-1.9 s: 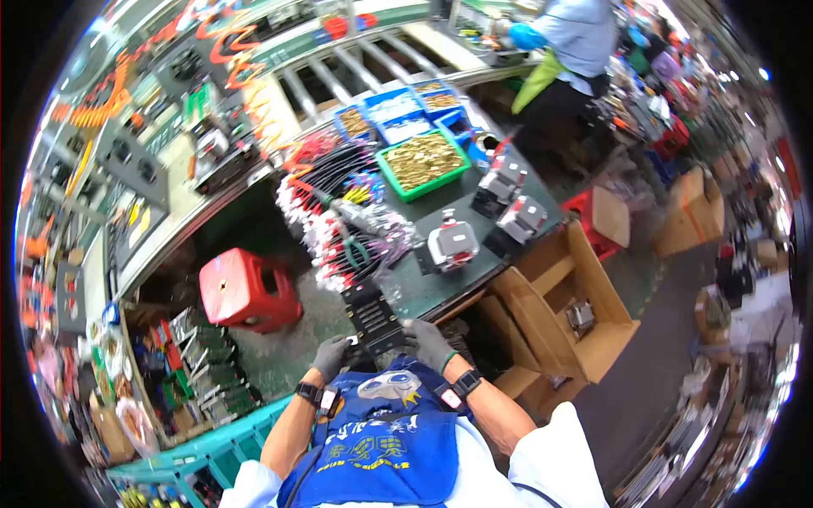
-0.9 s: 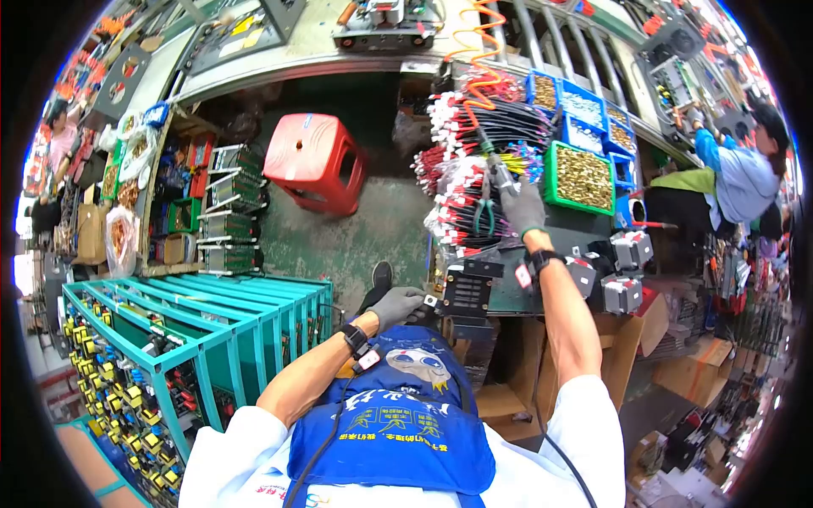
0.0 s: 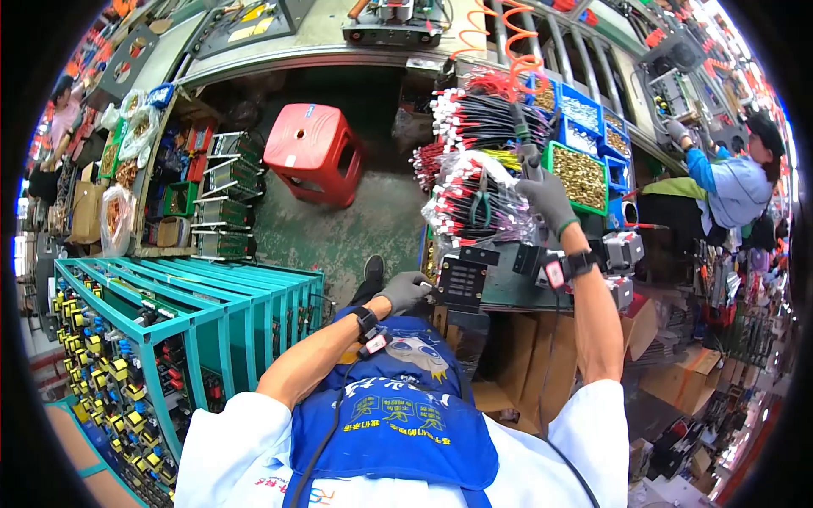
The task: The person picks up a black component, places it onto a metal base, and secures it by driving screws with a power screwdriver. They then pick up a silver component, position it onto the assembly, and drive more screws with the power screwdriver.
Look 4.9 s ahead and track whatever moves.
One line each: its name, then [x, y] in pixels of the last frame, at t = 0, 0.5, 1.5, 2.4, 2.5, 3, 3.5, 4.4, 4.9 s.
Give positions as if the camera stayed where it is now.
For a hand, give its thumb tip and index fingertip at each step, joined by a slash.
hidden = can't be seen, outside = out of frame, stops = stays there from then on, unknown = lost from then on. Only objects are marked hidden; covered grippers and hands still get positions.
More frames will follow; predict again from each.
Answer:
pneumatic power screwdriver: [531, 163] [552, 255] [527, 265] [516, 263] [524, 260] [530, 260] [553, 289] [534, 309] [514, 311]
left hand: [428, 287]/[429, 285] [426, 267]/[429, 263] [481, 261]/[483, 248] [535, 294]/[546, 260] [533, 288]/[547, 254] [486, 277]/[488, 272] [485, 285]/[482, 280] [469, 271]/[474, 268] [477, 295]/[478, 290]
right hand: [521, 187]/[526, 184] [525, 259]/[536, 246] [502, 265]/[509, 254] [517, 266]/[514, 253] [518, 266]/[518, 256] [505, 261]/[513, 252] [529, 282]/[539, 271] [511, 301]/[521, 291] [492, 303]/[502, 296]

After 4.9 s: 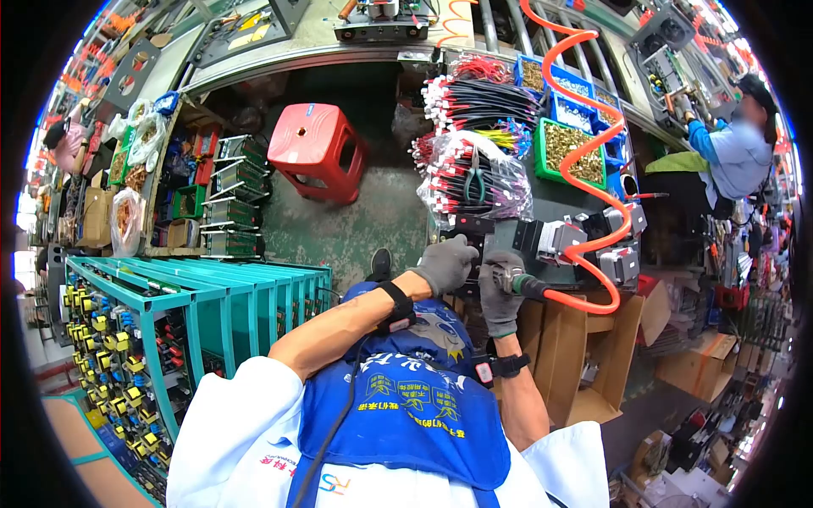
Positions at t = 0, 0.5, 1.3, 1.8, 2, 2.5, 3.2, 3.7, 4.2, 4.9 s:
pneumatic power screwdriver: [511, 279] [525, 280] [524, 279] [554, 273] [569, 277] [579, 360] [568, 302] [480, 256] [444, 285] [480, 250]
left hand: [471, 264]/[472, 260] [478, 266]/[478, 261] [474, 263]/[472, 264] [482, 260]/[476, 257] [481, 249]/[473, 249] [504, 260]/[503, 258] [490, 209]/[492, 222] [432, 266]/[434, 253] [434, 269]/[435, 257] [427, 253]/[424, 250]
right hand: [484, 267]/[493, 259] [497, 265]/[507, 257] [496, 264]/[506, 254] [523, 256]/[535, 244] [533, 260]/[543, 250] [562, 333]/[575, 328] [527, 276]/[542, 266] [444, 253]/[451, 237] [421, 269]/[423, 262] [441, 241]/[447, 227]

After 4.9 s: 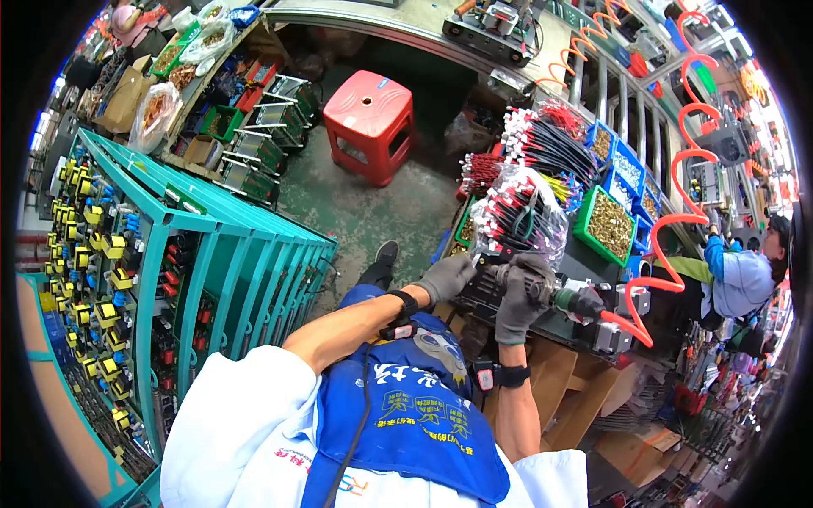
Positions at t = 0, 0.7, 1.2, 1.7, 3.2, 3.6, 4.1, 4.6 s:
pneumatic power screwdriver: [544, 290] [516, 275] [564, 286] [604, 347] [606, 353] [620, 337] [607, 338] [620, 321]
left hand: [470, 269]/[467, 265] [481, 265]/[486, 255] [488, 262]/[488, 255] [510, 277]/[524, 274] [508, 284]/[495, 280] [507, 282]/[496, 278] [507, 280]/[496, 275] [518, 274]/[520, 286]
right hand: [511, 269]/[522, 259] [487, 259]/[497, 250] [531, 263]/[541, 254] [584, 322]/[594, 316] [588, 330]/[600, 322] [615, 328]/[618, 313] [633, 327]/[613, 310] [615, 310]/[624, 300]

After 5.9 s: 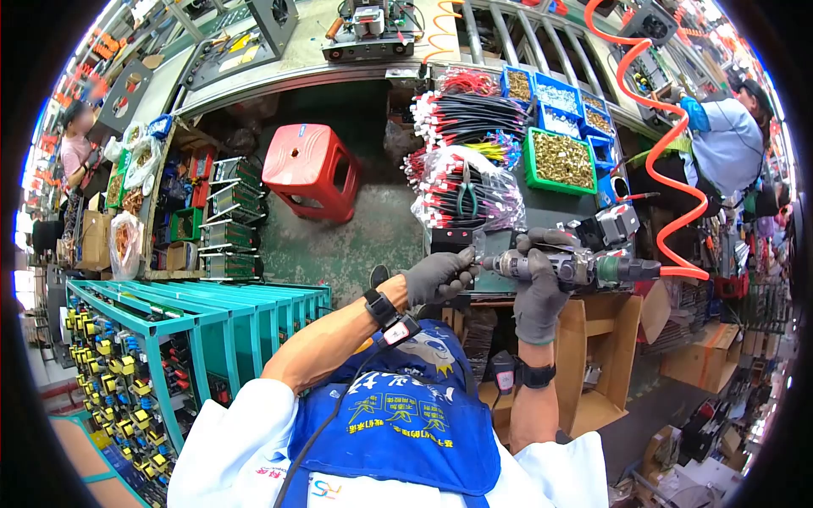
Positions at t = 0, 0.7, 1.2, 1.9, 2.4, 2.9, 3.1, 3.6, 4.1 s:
pneumatic power screwdriver: [561, 268] [520, 252] [529, 260] [520, 255] [503, 259] [473, 272] [458, 282] [456, 281] [504, 250]
left hand: [468, 250]/[476, 272] [434, 271]/[424, 274] [429, 267]/[426, 268] [422, 256]/[432, 261] [427, 255]/[435, 270] [425, 258]/[433, 276] [424, 266]/[424, 276] [427, 267]/[426, 269] [417, 254]/[428, 259]
right hand: [533, 255]/[545, 237] [491, 239]/[500, 231] [497, 242]/[507, 233] [490, 244]/[496, 230] [468, 249]/[474, 236] [442, 267]/[447, 256] [429, 272]/[434, 263] [427, 270]/[434, 260] [479, 240]/[487, 229]

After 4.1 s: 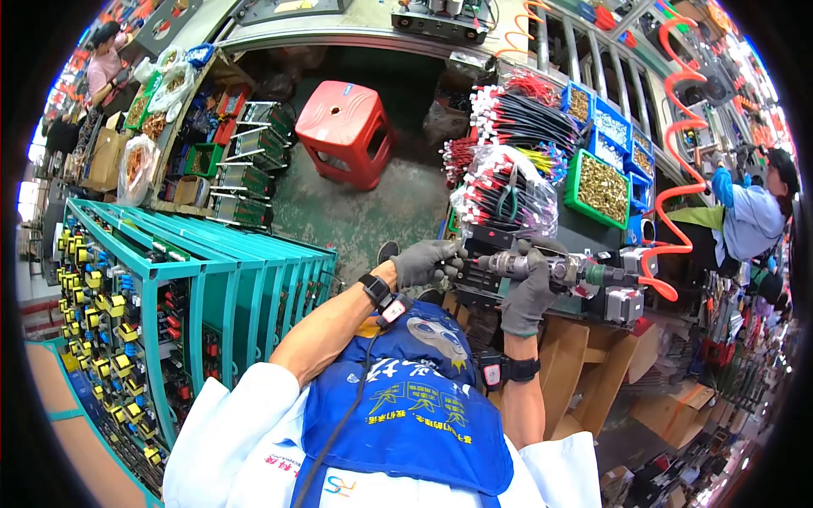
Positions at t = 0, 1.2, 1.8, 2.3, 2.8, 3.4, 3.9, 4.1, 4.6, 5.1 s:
pneumatic power screwdriver: [554, 269] [517, 251] [547, 259] [582, 283] [577, 300] [535, 304] [540, 297] [556, 296] [562, 268] [550, 268]
left hand: [454, 246]/[463, 254] [458, 228]/[464, 249] [453, 243]/[460, 249] [486, 251]/[490, 261] [501, 241]/[498, 260] [468, 264]/[461, 258] stops
right hand: [533, 253]/[542, 244] [484, 238]/[494, 230] [512, 240]/[520, 232] [563, 265]/[577, 253] [554, 282]/[564, 274] [514, 284]/[524, 279] [514, 280]/[524, 273] [527, 273]/[538, 265] [530, 252]/[542, 245] [523, 251]/[534, 245]

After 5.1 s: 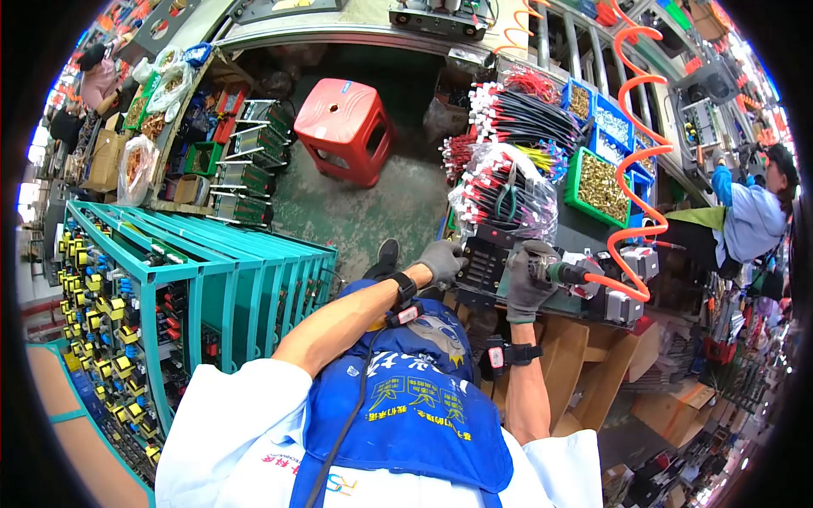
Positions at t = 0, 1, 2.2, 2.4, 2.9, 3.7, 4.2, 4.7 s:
pneumatic power screwdriver: [547, 269] [482, 296] [517, 253] [506, 257] [560, 218] [528, 172] stops
left hand: [466, 264]/[461, 260] [464, 262]/[463, 255] [462, 258]/[461, 260] [462, 258]/[459, 260] [463, 259]/[460, 260] [450, 237]/[446, 245] [493, 235]/[493, 250] [489, 249]/[485, 245]
right hand: [520, 252]/[532, 246] [457, 276]/[463, 269] [485, 238]/[494, 229] [476, 239]/[486, 229] [524, 195]/[533, 183] [534, 181]/[548, 177] [465, 294]/[506, 284] [515, 306]/[532, 298]

